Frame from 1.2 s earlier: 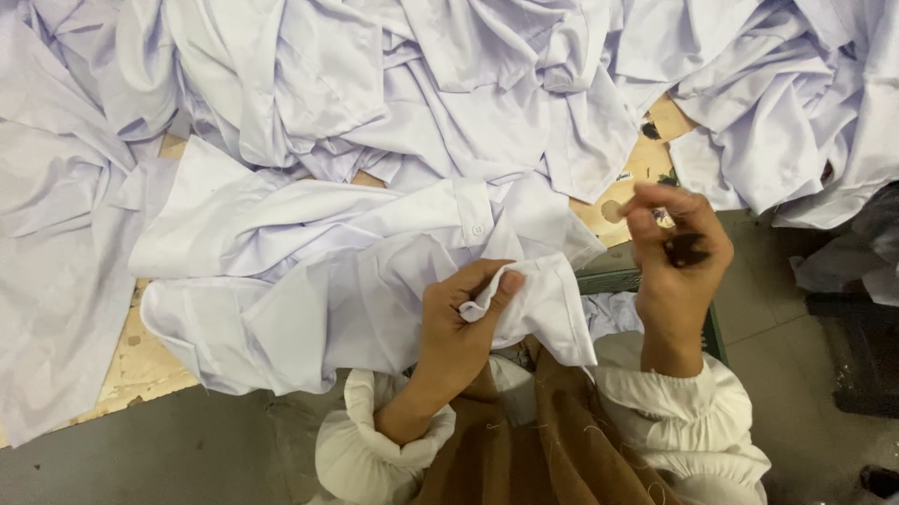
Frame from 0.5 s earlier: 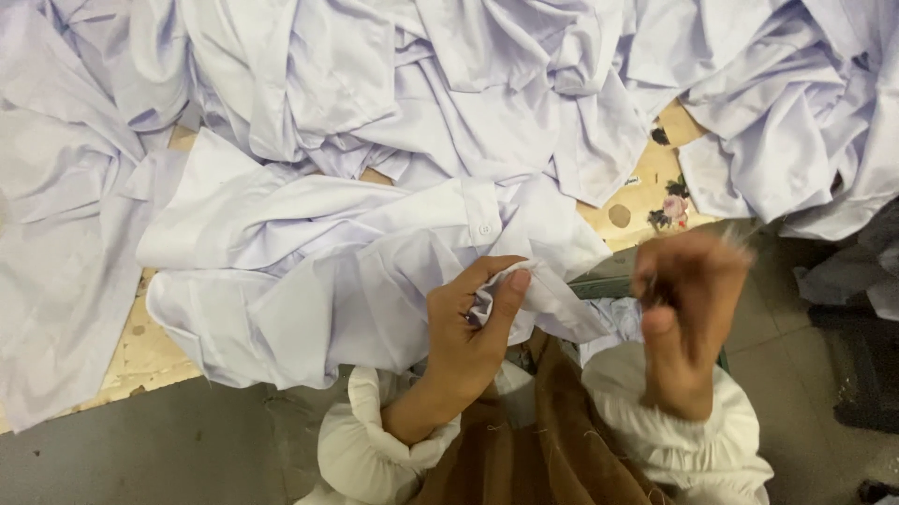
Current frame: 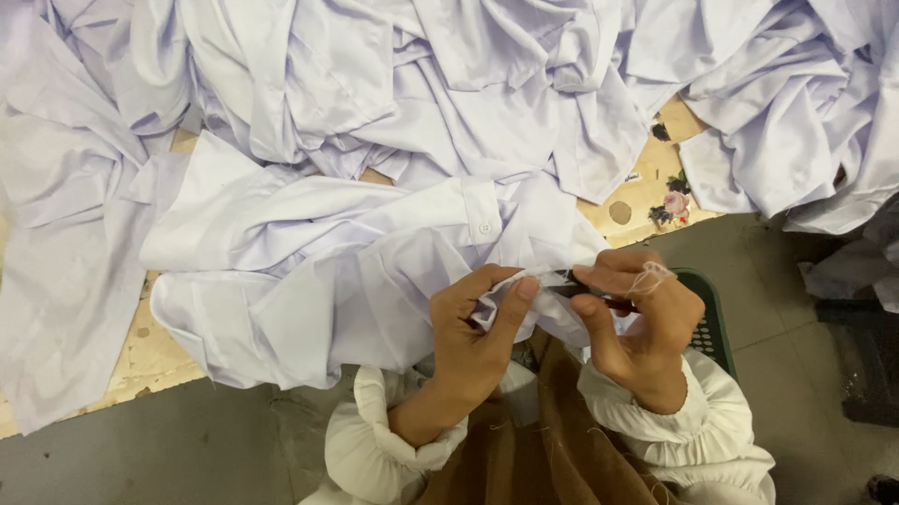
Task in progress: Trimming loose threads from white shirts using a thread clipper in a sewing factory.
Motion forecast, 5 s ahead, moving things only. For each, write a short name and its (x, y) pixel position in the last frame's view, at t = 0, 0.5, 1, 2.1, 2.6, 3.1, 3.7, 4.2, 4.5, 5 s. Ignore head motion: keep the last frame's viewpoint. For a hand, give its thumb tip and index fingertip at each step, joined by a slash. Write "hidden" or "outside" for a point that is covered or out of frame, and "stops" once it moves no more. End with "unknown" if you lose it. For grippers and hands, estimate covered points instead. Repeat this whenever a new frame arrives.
black thread clipper: (583, 289) (579, 282) (637, 288) (702, 382) (603, 296) (619, 313) (625, 346) (589, 318) (621, 313) (662, 253)
left hand: (531, 281)/(541, 291) (534, 282)/(549, 289) (546, 300)/(553, 298) (555, 290)/(553, 302) (564, 302)/(557, 312) (531, 268)/(533, 274) (515, 250)/(512, 278) (528, 264)/(520, 287) (518, 261)/(514, 284) (474, 263)/(477, 275)
right hand: (576, 296)/(584, 272) (574, 293)/(579, 272) (603, 278)/(603, 285) (660, 384)/(668, 348) (598, 298)/(600, 285) (606, 291)/(600, 277) (577, 310)/(595, 288) (546, 276)/(549, 279) (576, 289)/(564, 297) (622, 203)/(629, 199)

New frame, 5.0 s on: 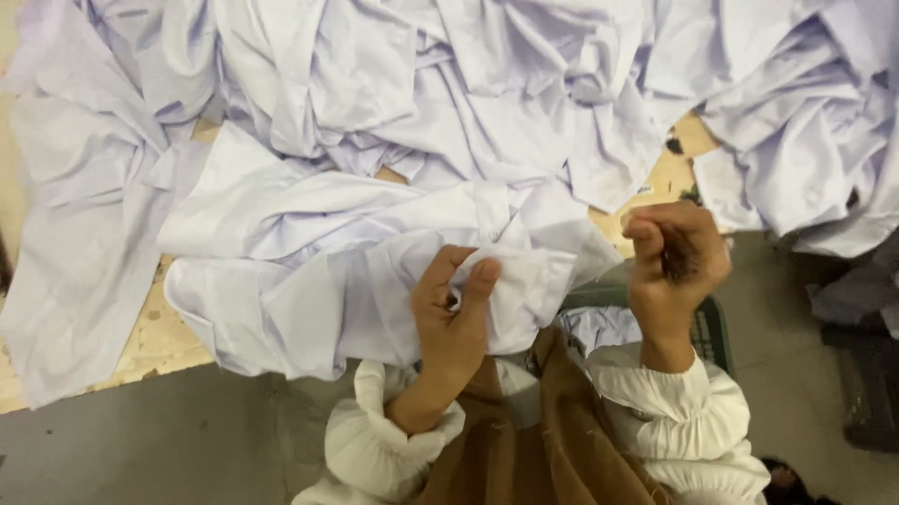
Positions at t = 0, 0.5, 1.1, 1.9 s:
black thread clipper: (676, 257) (592, 303) (586, 290) (643, 302)
left hand: (487, 259)/(489, 271) (488, 258)/(496, 274) (492, 262)/(502, 277) (487, 256)/(496, 244)
right hand: (637, 205)/(644, 201) (575, 311)/(583, 291) (577, 294)/(579, 277) (596, 279)/(600, 264)

